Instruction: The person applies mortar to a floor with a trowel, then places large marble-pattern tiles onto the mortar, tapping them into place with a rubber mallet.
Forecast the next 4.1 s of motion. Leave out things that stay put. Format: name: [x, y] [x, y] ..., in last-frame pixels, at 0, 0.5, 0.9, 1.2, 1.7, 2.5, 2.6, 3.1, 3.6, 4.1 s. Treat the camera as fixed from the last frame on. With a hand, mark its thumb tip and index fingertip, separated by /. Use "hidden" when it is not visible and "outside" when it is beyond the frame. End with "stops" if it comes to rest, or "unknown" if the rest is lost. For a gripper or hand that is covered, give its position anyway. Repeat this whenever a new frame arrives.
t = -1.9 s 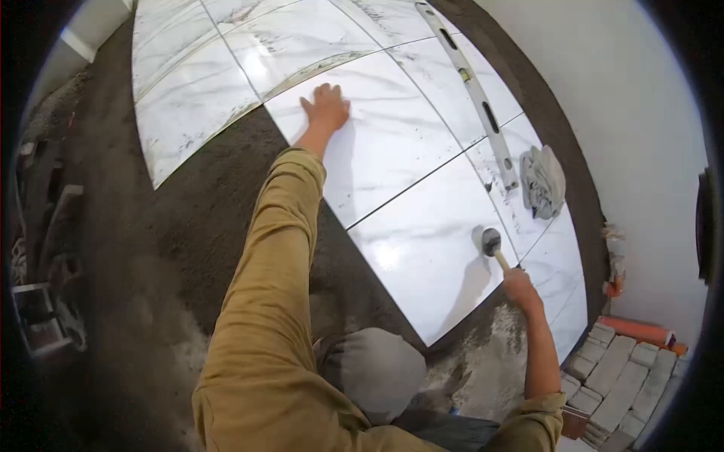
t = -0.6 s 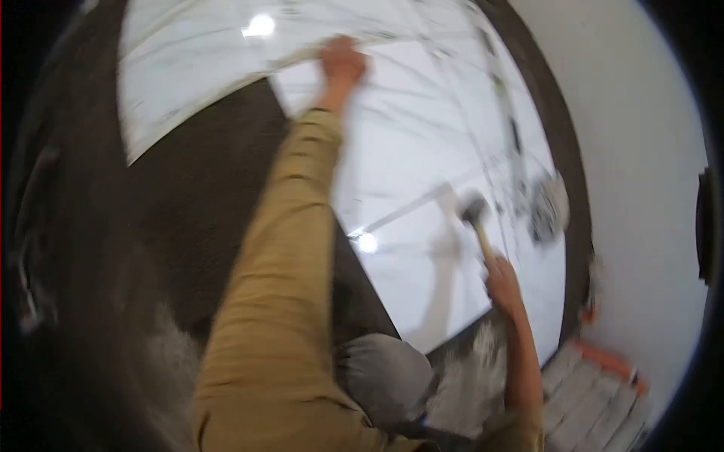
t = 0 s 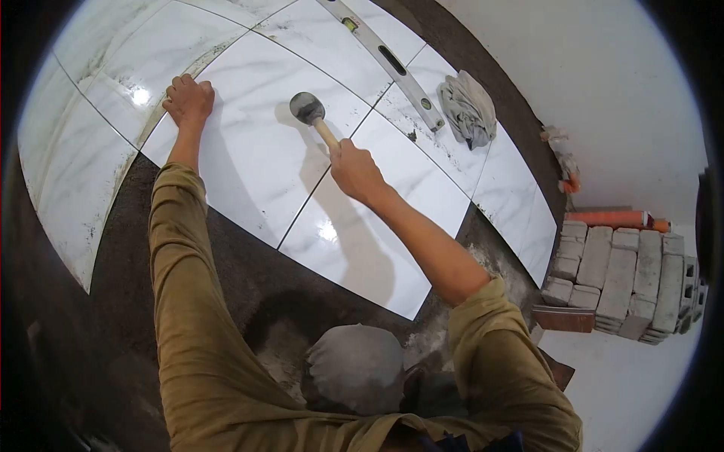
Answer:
rubber mallet with wooden handle: [319, 123] [331, 158] [414, 191] [483, 164] [494, 161] stops
silver spirit level: [352, 25] [352, 25] [352, 25] [352, 25] [348, 23] [333, 165] [306, 201] [245, 206] [265, 221] [271, 220]
left hand: [200, 83]/[187, 81] [212, 96]/[191, 87] [287, 153]/[259, 126] [313, 175]/[294, 135] [309, 171]/[288, 137] [359, 315]/[359, 289] [368, 378]/[376, 360] [348, 376]/[351, 364] stops
right hand: [333, 154]/[343, 158] [346, 185]/[352, 189] [427, 221]/[430, 218] [489, 190]/[490, 186] [418, 109]/[423, 94] [416, 284]/[420, 266] [402, 294]/[403, 274] [357, 292]/[356, 277] [376, 302]/[373, 283] [379, 302]/[379, 282]

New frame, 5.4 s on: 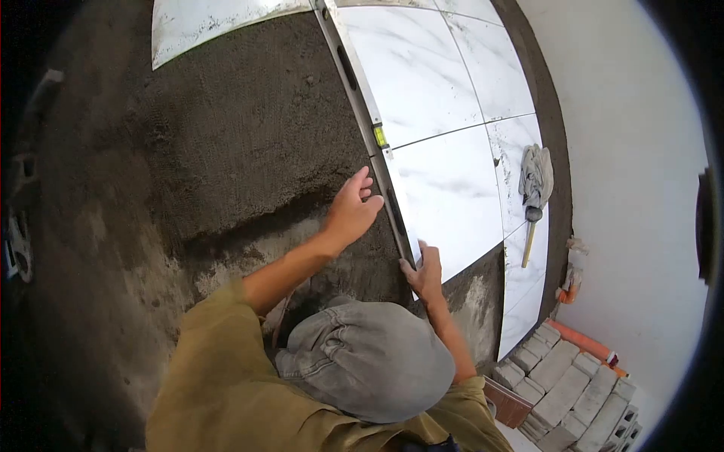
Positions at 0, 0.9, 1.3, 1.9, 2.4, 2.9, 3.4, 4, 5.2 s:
rubber mallet with wooden handle: [531, 228] [531, 228] [531, 228] [531, 228] [531, 228] [531, 228] [531, 228] [531, 228] [525, 271]
silver spirit level: [379, 136] [428, 172] [385, 143] [383, 141] [383, 140] [382, 140] [382, 141] [429, 169] [491, 190]
left hand: [381, 197]/[369, 170] [395, 114]/[408, 118] [354, 101]/[369, 98] [349, 100]/[369, 90] [357, 98]/[400, 74] [324, 309]/[327, 305] [335, 304]/[342, 297] [452, 227]/[459, 202] [507, 245]/[503, 235]
right hand: [404, 261]/[420, 239] [448, 287]/[455, 271] [417, 274]/[427, 261] [413, 283]/[424, 266] [428, 300]/[444, 279] [423, 295]/[429, 282] [413, 269]/[425, 252] [564, 318]/[569, 316] [520, 293]/[522, 292]

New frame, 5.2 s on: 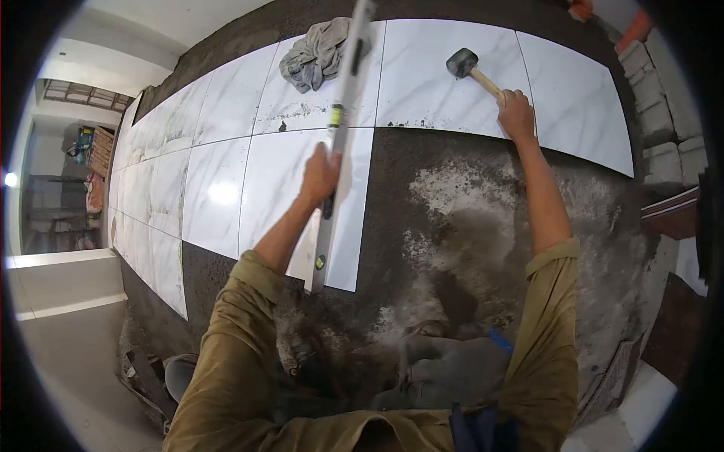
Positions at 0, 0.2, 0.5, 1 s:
silver spirit level: [336, 118] [357, 126] [345, 132] [346, 135]
left hand: [336, 150]/[323, 153] [361, 162]/[349, 163] [353, 169]/[343, 164] [364, 170]/[352, 165]

